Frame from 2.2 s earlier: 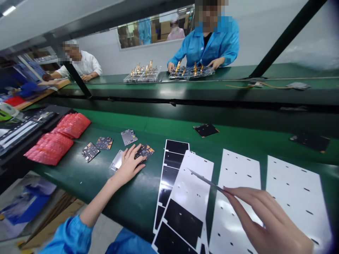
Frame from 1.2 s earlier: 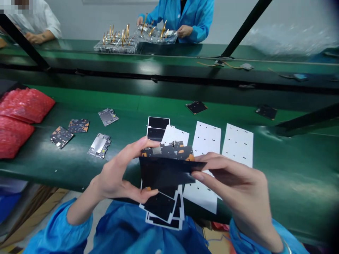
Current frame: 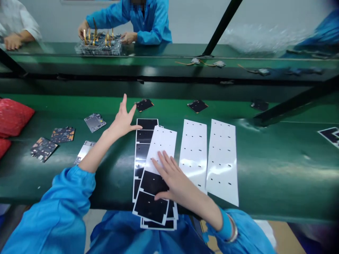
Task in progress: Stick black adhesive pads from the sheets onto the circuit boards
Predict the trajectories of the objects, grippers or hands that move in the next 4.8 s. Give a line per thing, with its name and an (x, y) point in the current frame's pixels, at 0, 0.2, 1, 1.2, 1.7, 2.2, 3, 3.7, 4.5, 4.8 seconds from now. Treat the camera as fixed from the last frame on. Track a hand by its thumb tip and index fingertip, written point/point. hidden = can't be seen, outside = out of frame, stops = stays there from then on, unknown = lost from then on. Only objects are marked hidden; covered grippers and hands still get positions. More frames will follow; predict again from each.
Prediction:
dark circuit board: (85, 152) (85, 152) (85, 152) (85, 152) (85, 152) (88, 152) (116, 160) (146, 163) (149, 160) (155, 166)
black adhesive pad: (154, 183) (158, 171) (154, 161) (159, 160) (139, 173) (148, 162) (151, 164) (151, 174) (151, 171) (155, 168)
black adhesive pad: (151, 207) (152, 188) (150, 185) (156, 185) (153, 191) stops
white pad backing sheet: (157, 173) (157, 163) (150, 148) (154, 151) (145, 152) stops
left hand: (142, 127)/(141, 106) (142, 145)/(141, 138) (151, 179)/(154, 180) (146, 181)/(140, 170) (149, 192)/(144, 169) (98, 159)/(91, 151) (113, 171)/(98, 146) (147, 199)/(122, 150) (145, 192)/(140, 165) (147, 172)/(152, 162)
right hand: (154, 194)/(151, 156) (157, 181)/(153, 155) (155, 171)/(151, 175) (168, 159)/(166, 163) (157, 174)/(152, 161) (167, 165)/(166, 165) (171, 161)/(175, 164) (172, 172)/(179, 175) (172, 171)/(177, 176) (175, 164)/(180, 166)

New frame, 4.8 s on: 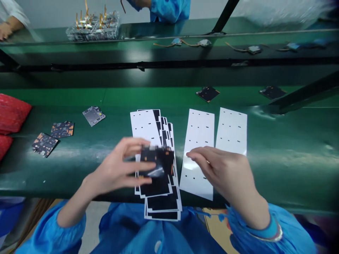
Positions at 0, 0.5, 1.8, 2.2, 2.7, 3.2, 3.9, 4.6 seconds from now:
dark circuit board: (157, 164) (253, 89) stops
dark circuit board: (94, 116) (94, 116) (94, 116) (94, 116) (94, 116) (94, 114) (100, 142) (135, 163)
black adhesive pad: (157, 167) (253, 89) stops
black adhesive pad: (157, 187) (156, 173) (156, 165) (179, 157) (146, 171) (160, 155) (171, 155) (142, 180)
white pad backing sheet: (147, 137) (150, 146) (153, 144) (152, 147) (158, 144) stops
left hand: (149, 167)/(154, 156) (136, 155)/(137, 150) (150, 177)/(151, 183) (136, 180)/(132, 187) (147, 181)/(147, 161) (111, 126)/(103, 117) (100, 148)/(92, 133) (147, 193)/(111, 143)
right hand: (179, 159)/(184, 160) (153, 181)/(148, 153) (157, 175)/(154, 179) (191, 152)/(189, 154) (164, 167)/(161, 152) (178, 159)/(176, 159) (187, 159)/(186, 157) (166, 168)/(173, 172)

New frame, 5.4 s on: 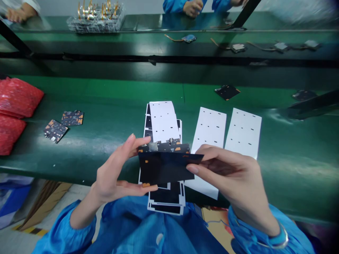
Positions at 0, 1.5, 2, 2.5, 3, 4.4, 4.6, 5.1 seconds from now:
dark circuit board: (72, 118) (72, 118) (72, 118) (72, 118) (72, 118) (72, 118) (70, 119) (122, 145)
black adhesive pad: (168, 168) (208, 86) stops
black adhesive pad: hidden (161, 115) (166, 119) (173, 125) (165, 128) (152, 141) (160, 140) (177, 138)
black adhesive pad: hidden (166, 129) (166, 129) (172, 145) (169, 148) hidden hidden (152, 141)
white pad backing sheet: (165, 127) (234, 128) (243, 130) stops
sheet of black adhesive pads: hidden (161, 155) (164, 157) (171, 169) (167, 169) (154, 168) stops
left hand: (155, 190)/(133, 136) (162, 184)/(165, 159) (163, 181)/(167, 162) (163, 136)/(155, 124) (163, 146)/(164, 146) (131, 145)/(125, 124) (98, 123)/(82, 114) (123, 155)/(119, 134)
right hand: (186, 166)/(199, 170) (202, 143)/(202, 127) (164, 130)/(168, 115) (170, 133)/(168, 117) (170, 140)/(166, 139) (168, 140)/(169, 143) (180, 140)/(179, 141) (197, 138)/(198, 139)

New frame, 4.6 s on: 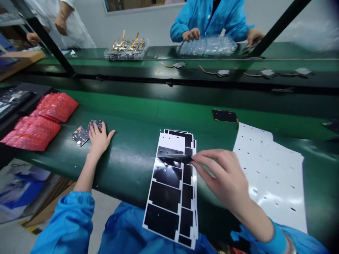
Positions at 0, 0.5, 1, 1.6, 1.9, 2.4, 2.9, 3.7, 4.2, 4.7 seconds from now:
dark circuit board: (96, 126) (136, 155) (147, 157) (193, 166) (197, 167) (208, 168) (203, 172) (235, 107) stops
black adhesive pad: (175, 157) (192, 157) (188, 171) (192, 184) (195, 184) (199, 184) (204, 179) (235, 107) stops
black adhesive pad: hidden (169, 157) (169, 157) hidden hidden hidden hidden (170, 156) (179, 166) (208, 149)
sheet of black adhesive pads: (166, 183) (166, 183) (166, 183) (166, 183) (166, 183) (166, 183) (166, 183) (167, 182) (170, 191) (168, 182)
left hand: (117, 132)/(105, 123) (135, 166)/(134, 145) (139, 168)/(131, 141) (170, 198)/(146, 147) (171, 200)/(150, 147) (171, 199)/(154, 150) (174, 182)/(188, 176) (164, 172)/(157, 151) (172, 179)/(175, 183) (166, 170)/(162, 157)
right hand: (196, 159)/(194, 161) (214, 160)/(215, 162) (209, 166)/(215, 170) (209, 178)/(220, 184) (209, 180)/(223, 186) (212, 182)/(228, 190) (223, 174)/(222, 182) (170, 180)/(172, 151) (180, 177)/(175, 173) (219, 157)/(209, 155)

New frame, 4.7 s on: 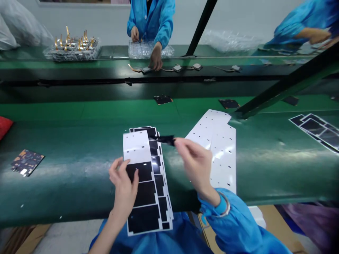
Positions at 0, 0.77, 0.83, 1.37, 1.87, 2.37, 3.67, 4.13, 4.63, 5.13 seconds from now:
dark circuit board: (27, 162) (27, 162) (27, 162) (27, 162) (76, 158) (106, 163) (128, 169) (133, 169) (139, 164) (145, 103)
black adhesive pad: (163, 140) (125, 169) (128, 171) (134, 183) (150, 159) (152, 163) (149, 175) (146, 176) (143, 172) (145, 103)
sheet of black adhesive pads: (141, 180) (138, 189) stops
left hand: (137, 170)/(131, 159) (133, 185)/(134, 167) (132, 188)/(134, 170) (132, 202)/(130, 165) (80, 168)/(78, 165) (106, 178)/(93, 156) (130, 205)/(99, 159) (129, 205)/(104, 159) (126, 188)/(136, 179) (138, 127)/(133, 107)
right hand: (170, 145)/(163, 146) (154, 166)/(154, 153) (153, 163)/(154, 149) (146, 169)/(148, 173) (166, 160)/(161, 162) (164, 159)/(169, 160) (165, 175)/(172, 173) (166, 176)/(175, 174) (163, 171)/(168, 173) (152, 187)/(152, 164)

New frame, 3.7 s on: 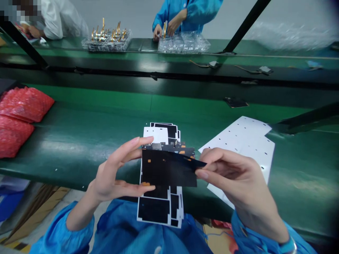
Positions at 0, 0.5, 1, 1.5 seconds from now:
dark circuit board: (168, 154) (174, 156) (170, 154) (172, 97)
black adhesive pad: (171, 169) (168, 169) (163, 165) (172, 97)
left hand: (151, 191)/(138, 140) (152, 190)/(143, 140) (147, 175)/(166, 167) (160, 121)/(158, 100)
right hand: (193, 171)/(201, 171) (194, 172)/(204, 173) (190, 167)/(196, 170) (169, 182)/(171, 160)

